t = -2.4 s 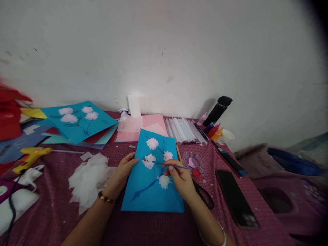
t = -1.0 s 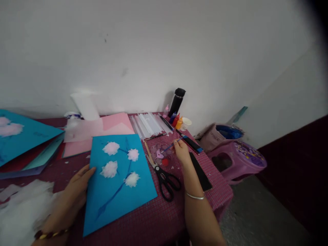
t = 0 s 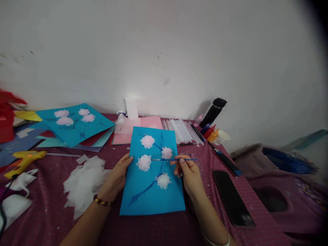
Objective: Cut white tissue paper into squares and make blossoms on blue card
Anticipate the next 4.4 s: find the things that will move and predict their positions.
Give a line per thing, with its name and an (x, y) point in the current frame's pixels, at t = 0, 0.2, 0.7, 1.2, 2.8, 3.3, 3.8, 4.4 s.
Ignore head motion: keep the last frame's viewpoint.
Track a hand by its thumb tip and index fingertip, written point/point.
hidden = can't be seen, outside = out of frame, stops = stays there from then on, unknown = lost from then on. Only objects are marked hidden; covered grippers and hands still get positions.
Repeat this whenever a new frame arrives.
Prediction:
blue card with tissue blossoms: (153, 169) (153, 169) (151, 172) (152, 167) (150, 170) (146, 174) (147, 175) (151, 174)
thin blue paintbrush: (171, 160) (172, 162) (171, 163) (173, 160) (171, 162) (209, 156) (203, 158) (173, 160)
left hand: (136, 158)/(136, 153) (136, 158)/(137, 153) (136, 157)/(136, 154) (137, 158)/(137, 153) (137, 158)/(137, 154) (133, 158)/(134, 153) (135, 160)/(133, 154) (139, 160)/(140, 159)
right hand: (180, 158)/(176, 158) (179, 158)/(174, 159) (175, 162)/(171, 162) (180, 159)/(175, 159) (177, 159)/(172, 161) (215, 152)/(212, 157) (209, 152)/(206, 156) (182, 157)/(178, 158)

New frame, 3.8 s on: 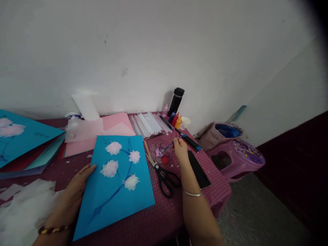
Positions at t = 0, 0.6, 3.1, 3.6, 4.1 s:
thin blue paintbrush: (170, 145) (140, 155) (167, 145) (172, 144) (172, 144)
left hand: (99, 168)/(97, 161) (102, 167)/(104, 165) (97, 172)/(98, 165) unknown
right hand: (174, 139)/(173, 143) (147, 150)/(145, 152) (170, 139)/(169, 144) (177, 137)/(174, 141) (176, 139)/(174, 142)

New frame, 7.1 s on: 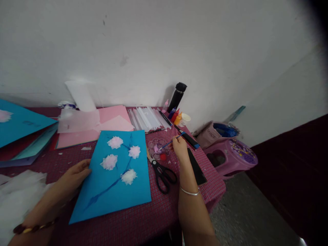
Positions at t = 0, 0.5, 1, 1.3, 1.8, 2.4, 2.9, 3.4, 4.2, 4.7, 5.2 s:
thin blue paintbrush: (169, 143) (149, 151) (141, 156) (140, 159) (169, 142) (168, 142) (161, 145) (140, 157) (167, 141) (171, 142) (173, 142)
right hand: (173, 138)/(172, 141) (158, 142)/(158, 143) (146, 151)/(144, 152) (143, 156)/(140, 159) (174, 135)/(173, 139) (171, 137)/(169, 140) (166, 137)/(164, 142) (142, 153)/(140, 156) (170, 138)/(167, 140) (173, 139)/(170, 140) (175, 138)/(173, 140)

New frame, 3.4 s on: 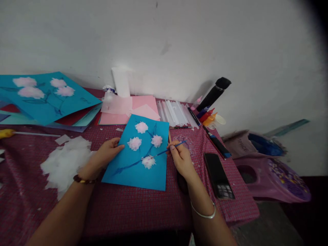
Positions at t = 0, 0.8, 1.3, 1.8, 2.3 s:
thin blue paintbrush: (169, 150) (198, 141) (203, 143) stops
right hand: (171, 146)/(168, 149) (203, 138)/(198, 139) (206, 140)/(201, 140) (209, 140)/(204, 141) (211, 138)/(207, 140)

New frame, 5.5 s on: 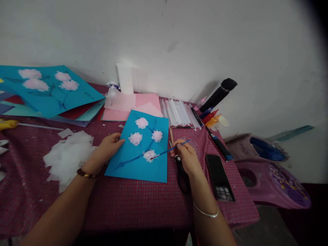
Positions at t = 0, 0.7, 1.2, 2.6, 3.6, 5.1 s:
thin blue paintbrush: (171, 149) (171, 149) (171, 150) (179, 144) (203, 143) (171, 145)
right hand: (177, 144)/(174, 146) (176, 144)/(173, 146) (174, 146)/(172, 148) (185, 143)/(180, 144) (211, 137)/(207, 141) (175, 141)/(173, 144)

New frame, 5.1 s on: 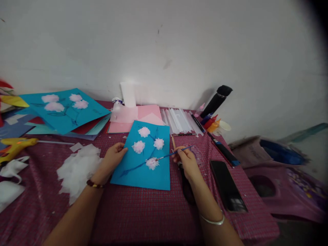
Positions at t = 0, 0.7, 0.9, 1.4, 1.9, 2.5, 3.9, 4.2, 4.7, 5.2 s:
blue card with tissue blossoms: (145, 154) (145, 154) (146, 154) (138, 145) (152, 110) (167, 120) stops
thin blue paintbrush: (173, 153) (173, 154) (171, 156) (196, 146) (217, 146) (216, 146) (212, 149) (211, 149) (206, 150) (208, 153)
left hand: (130, 148)/(129, 148) (130, 148)/(129, 149) (130, 148)/(129, 149) (119, 139)/(116, 138) (141, 110)/(139, 112) (153, 111)/(152, 110) (178, 151)/(181, 152) stops
right hand: (177, 149)/(175, 151) (181, 146)/(180, 151) (175, 147)/(175, 152) (207, 143)/(203, 146) (224, 142)/(220, 145) (226, 143)/(223, 145) (207, 149)/(202, 149) (206, 149)/(201, 148) (201, 150)/(196, 150) (204, 154)/(199, 153)

